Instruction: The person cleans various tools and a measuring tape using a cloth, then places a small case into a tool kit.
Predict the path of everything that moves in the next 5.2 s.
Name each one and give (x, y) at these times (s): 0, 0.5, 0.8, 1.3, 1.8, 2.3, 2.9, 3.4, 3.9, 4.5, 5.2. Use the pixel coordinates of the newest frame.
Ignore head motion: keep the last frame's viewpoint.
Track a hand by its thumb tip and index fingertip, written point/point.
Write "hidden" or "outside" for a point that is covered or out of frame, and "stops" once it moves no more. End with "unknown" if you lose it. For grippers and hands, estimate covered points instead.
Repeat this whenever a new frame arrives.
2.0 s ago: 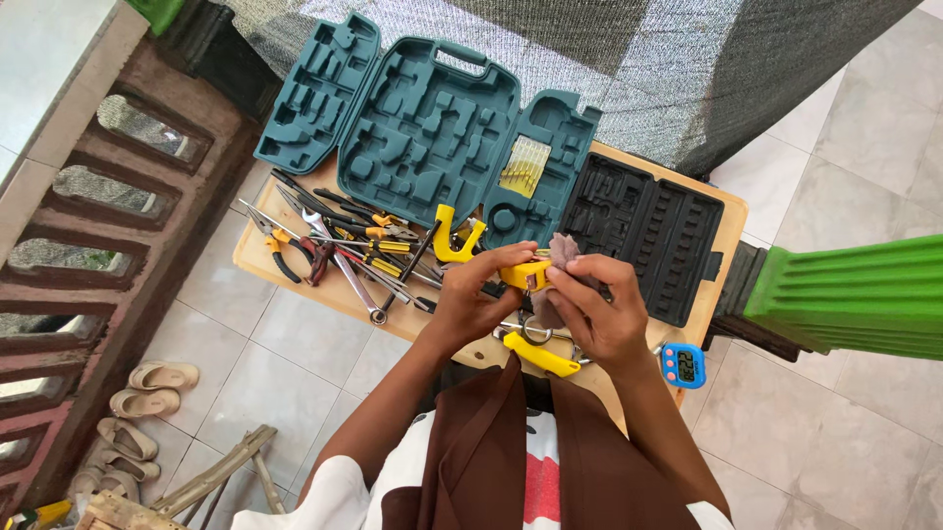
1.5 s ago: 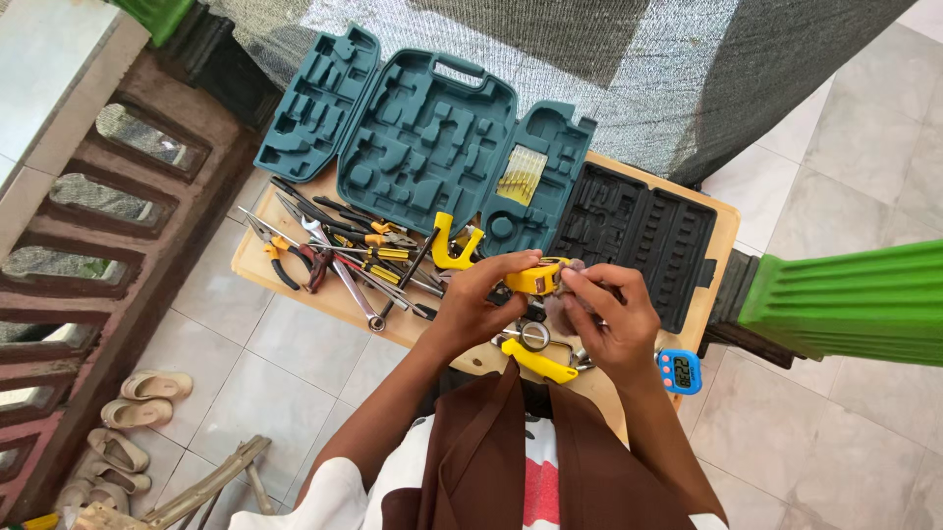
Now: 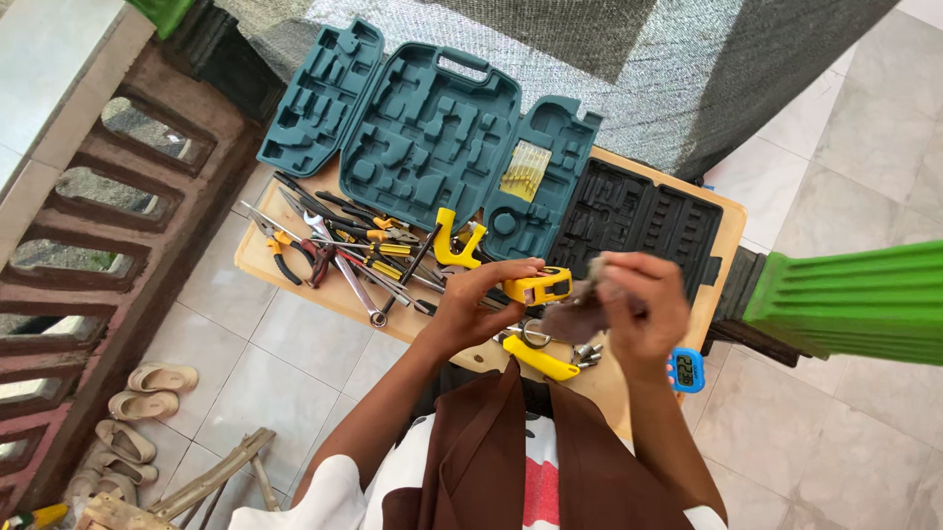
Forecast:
yellow tape measure: (538, 286) (537, 288) (543, 288) (543, 287) (529, 283) (544, 266) (544, 273) (544, 262) (530, 259) (555, 255) (537, 254)
grey-brown cloth: (581, 309) (572, 293) (575, 300) (582, 301) (549, 288) (607, 287) (570, 253) (564, 242) (565, 243) (554, 305) (551, 256)
left hand: (523, 300)/(530, 269) (533, 305)/(535, 276) (535, 305)/(536, 276) (535, 308)/(535, 281) (539, 305)/(537, 272) (537, 287)/(533, 246) (528, 293)/(519, 255) (542, 287)/(537, 259) (540, 279)/(538, 256) (536, 268)/(526, 238) (533, 283)/(532, 232)
right hand: (601, 281)/(612, 273) (554, 301)/(570, 277) (559, 298)/(579, 294) (570, 295)/(582, 278) (542, 294)/(547, 270) (643, 270)/(653, 258) (555, 295)/(580, 256) (558, 281)/(573, 244) (556, 307)/(558, 258) (558, 287)/(589, 244) (546, 290)/(540, 265)

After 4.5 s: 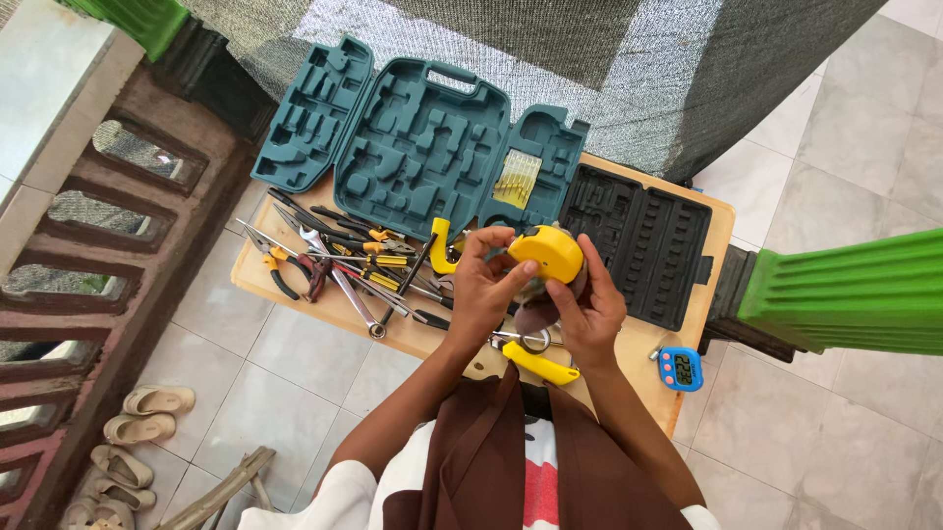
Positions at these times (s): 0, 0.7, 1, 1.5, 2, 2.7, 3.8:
yellow tape measure: (547, 253) (529, 254) (520, 269) (529, 262) (526, 270) (538, 261) (539, 276)
grey-brown cloth: (548, 302) (542, 254) (533, 244) (531, 259) (535, 256) (565, 301) (554, 254)
left hand: (529, 267)/(517, 238) (527, 282)/(523, 233) (530, 290)/(528, 240) (533, 301)/(534, 249) (533, 302)/(533, 250) (534, 285)/(529, 242) (538, 301)/(538, 236)
right hand: (551, 284)/(579, 240) (539, 288)/(531, 264) (538, 285)/(531, 256) (537, 292)/(519, 273) (538, 292)/(522, 271) (558, 282)/(567, 267) (526, 295)/(535, 254)

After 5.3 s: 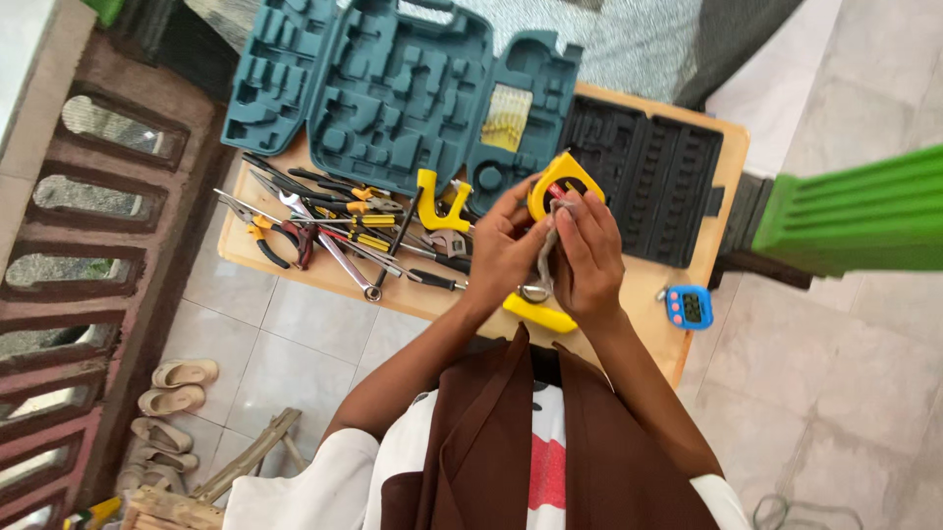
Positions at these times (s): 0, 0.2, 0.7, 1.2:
yellow tape measure: (564, 187) (561, 203) (581, 227) (597, 215)
grey-brown cloth: (551, 243) (601, 214) (598, 240) (605, 250)
left hand: (552, 219)/(543, 175) (549, 223)/(541, 187) (569, 254)/(572, 216) (582, 221)/(582, 185)
right hand: (558, 234)/(563, 214) (607, 234)/(602, 216) (562, 269)/(573, 237) (611, 234)/(621, 205)

